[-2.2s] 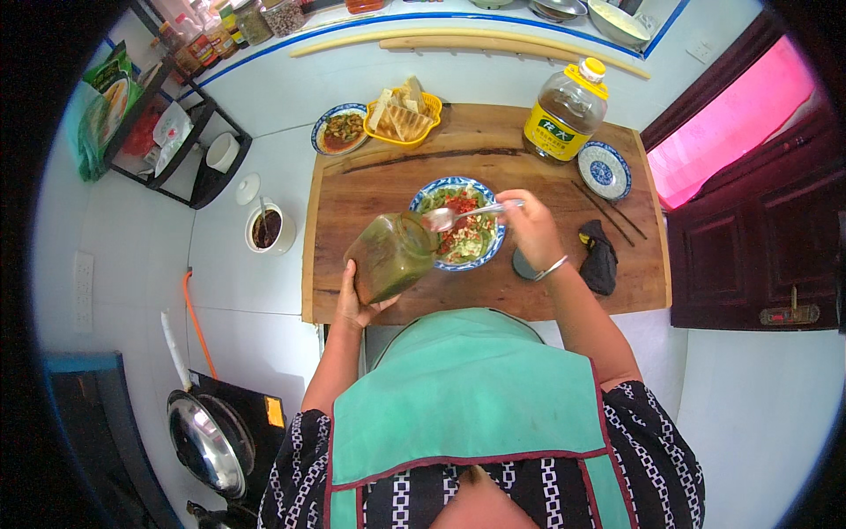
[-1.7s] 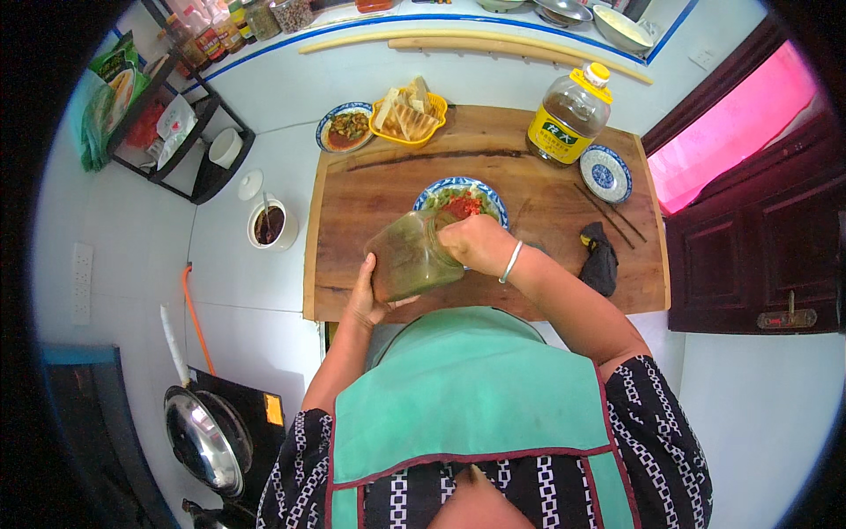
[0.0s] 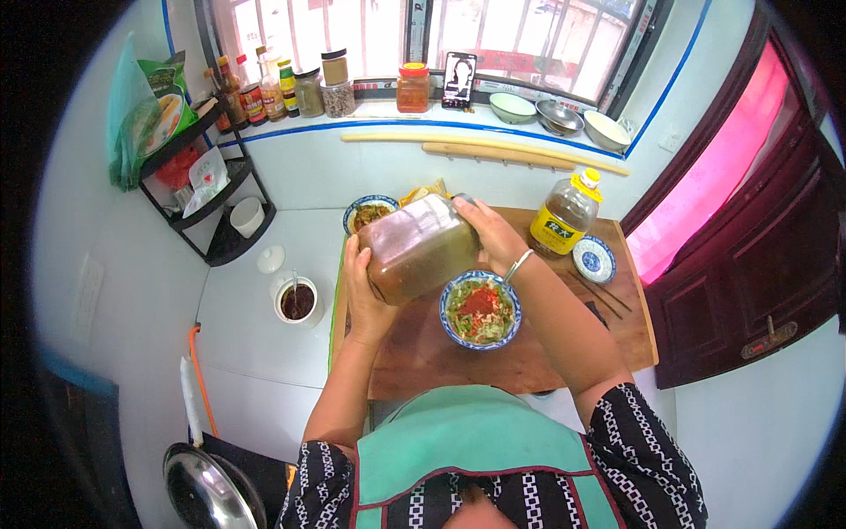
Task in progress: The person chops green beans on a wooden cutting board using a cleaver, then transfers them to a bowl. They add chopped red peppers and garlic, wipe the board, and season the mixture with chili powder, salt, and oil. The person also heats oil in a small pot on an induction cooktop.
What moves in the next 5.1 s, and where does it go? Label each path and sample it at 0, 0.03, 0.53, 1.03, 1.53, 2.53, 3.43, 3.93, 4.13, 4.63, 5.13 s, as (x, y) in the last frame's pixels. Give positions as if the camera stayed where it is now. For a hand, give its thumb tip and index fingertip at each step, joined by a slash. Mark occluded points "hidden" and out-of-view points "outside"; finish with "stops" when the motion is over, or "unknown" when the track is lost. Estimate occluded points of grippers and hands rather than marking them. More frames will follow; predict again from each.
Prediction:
large glass jar of chili powder: (418, 249) (418, 245) (397, 261) (378, 181) (362, 83) (377, 97) stops
dark green jar lid: (465, 204) (465, 200) (418, 217) (415, 137) (354, 56) (378, 57) (378, 57) (378, 57) (378, 57) hidden hidden
white ceramic salt pot: (247, 217) (247, 217) (247, 217) (247, 217) (247, 217) (247, 217) (247, 217) (256, 218) (253, 215) (326, 242) (457, 297)
metal salt spoon: hidden hidden hidden hidden hidden hidden (259, 214) (269, 216) (264, 211) (346, 244) (473, 285)
left hand: (409, 281)/(364, 246) (407, 278)/(362, 243) (330, 250)/(394, 253) (374, 223)/(331, 185) (372, 123)/(334, 98) (386, 144)/(383, 132) (259, 242)/(256, 244) (250, 228)/(246, 231) (251, 231)/(243, 231) (321, 261)/(310, 255) (446, 313)/(410, 289)
right hand: (461, 200)/(450, 199) (462, 199)/(452, 196) (421, 254)/(408, 193) (411, 144)/(421, 136) (363, 77)/(346, 44) (395, 94)/(393, 73) (316, 247)/(313, 243) (267, 219)/(273, 223) (269, 220)/(270, 225) (360, 248)/(364, 235) (487, 298)/(480, 294)

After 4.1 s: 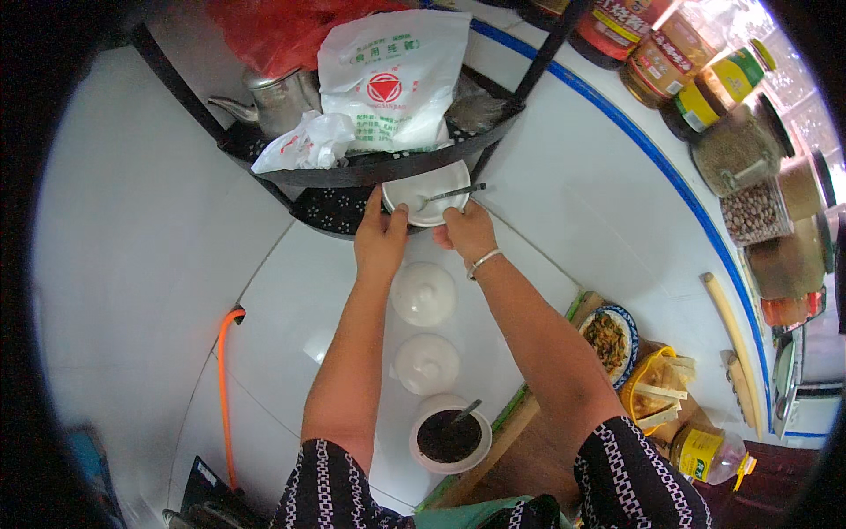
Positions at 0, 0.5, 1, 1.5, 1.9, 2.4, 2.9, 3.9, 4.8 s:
white ceramic salt pot: (426, 192) (577, 466) outside outside outside outside outside outside outside
metal salt spoon: (449, 194) (591, 463) outside outside (641, 524) (638, 527) outside (638, 521) (633, 521)
left hand: (403, 212)/(385, 192) (547, 474)/(519, 411) outside/(594, 519) outside/(591, 515) outside/(551, 506) outside/(543, 505) outside/(569, 510) outside/(550, 502) outside/(559, 505)
right hand: (446, 210)/(443, 215) (595, 458)/(606, 428) outside outside (650, 519)/(647, 512) (647, 519)/(644, 512) outside (649, 513)/(644, 507) (644, 514)/(639, 509)

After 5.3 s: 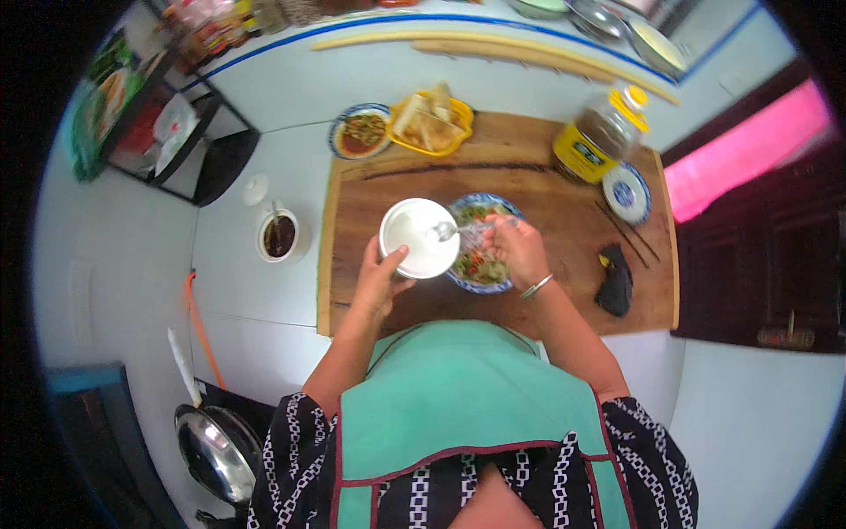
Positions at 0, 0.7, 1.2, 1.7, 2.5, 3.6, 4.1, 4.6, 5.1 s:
white ceramic salt pot: (419, 238) (236, 147) (239, 151) (231, 153) (231, 153) (231, 153) hidden hidden hidden
metal salt spoon: (464, 229) (249, 140) (240, 140) (233, 140) hidden hidden hidden hidden hidden
white ceramic lid: (255, 189) (255, 189) (255, 189) (251, 179) (221, 136) hidden hidden hidden hidden
left hand: (404, 247)/(390, 234) (227, 161)/(232, 163) (225, 157)/(229, 160) (261, 188)/(255, 179) (243, 151)/(241, 149) outside outside outside outside
right hand: (500, 221)/(490, 220) (260, 140)/(259, 137) (249, 139)/(252, 143) (266, 168)/(262, 163) (276, 168)/(280, 170) outside outside outside outside

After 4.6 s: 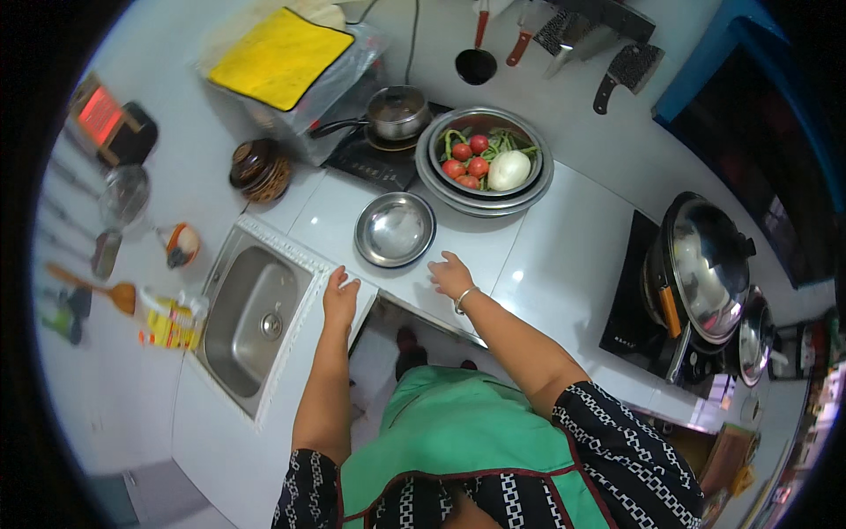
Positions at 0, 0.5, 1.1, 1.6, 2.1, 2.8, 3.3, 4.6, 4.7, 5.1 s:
small stacked steel bowls: (395, 229) (412, 237) (552, 259) (412, 146) stops
steel saucepan with glass lid: (398, 114) (398, 114) (398, 114) (402, 118) (400, 135) (313, 209) (314, 193) stops
left hand: (358, 282)/(345, 267) (381, 249)/(375, 234) (482, 251)/(484, 240) (363, 134)/(359, 122) (364, 168)/(359, 162) (291, 252)/(285, 243) (296, 181)/(294, 175) outside/(364, 1) outside/(363, 1) outside
right hand: (428, 265)/(442, 254) (444, 261)/(456, 252) (582, 281)/(594, 270) (425, 145)/(428, 140) (416, 123)/(430, 119) (330, 203)/(342, 186) (375, 156)/(377, 162) (382, 46)/(382, 36) (389, 52)/(387, 43) (407, 44)/(404, 35)

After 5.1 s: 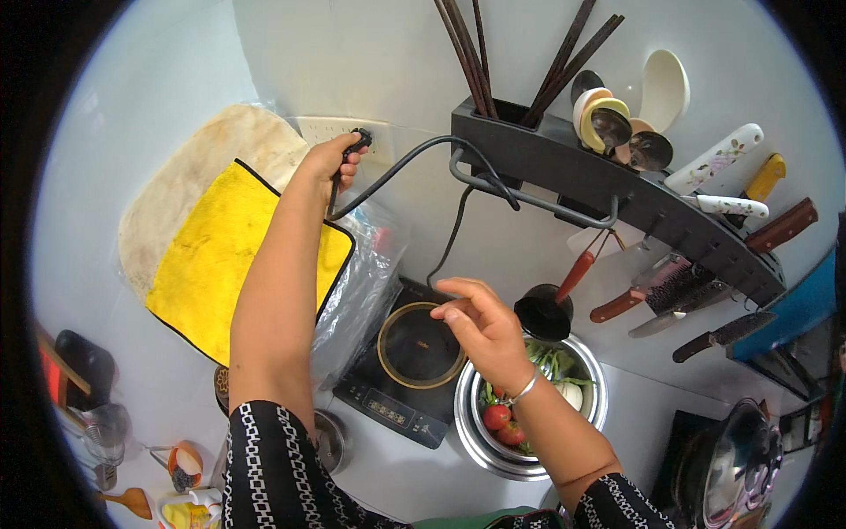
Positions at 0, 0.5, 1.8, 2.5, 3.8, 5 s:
small black oil pan with wooden handle: (543, 313) (543, 313) (430, 375) outside hidden hidden
left hand: (356, 133)/(362, 148) (359, 130)/(366, 146) (405, 403)/(403, 395) outside unknown
right hand: (450, 311)/(441, 286) (578, 298)/(575, 283) (402, 425)/(395, 410) outside unknown

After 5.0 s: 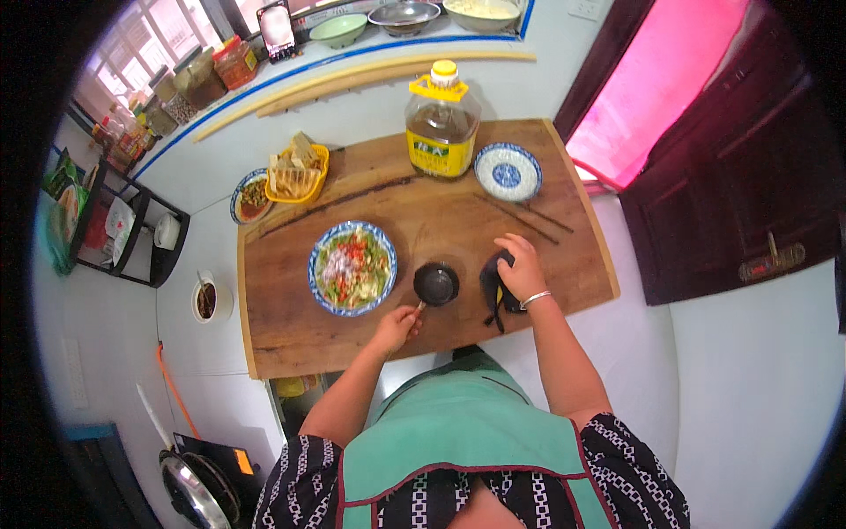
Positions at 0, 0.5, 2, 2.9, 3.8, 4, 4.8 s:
large cooking oil bottle with yellow label: (442, 127) (447, 147) (446, 139) (458, 366) (465, 400) stops
yellow bottle cap: (444, 67) (438, 75) (473, 41) (487, 381) (462, 351) stops
left hand: (414, 316)/(418, 313) (440, 137)/(420, 100) (396, 179)/(407, 182) unknown
right hand: (509, 253)/(501, 240) (428, 72)/(444, 66) (486, 20)/(457, 52) (488, 402)/(468, 365) (468, 370)/(450, 345) stops

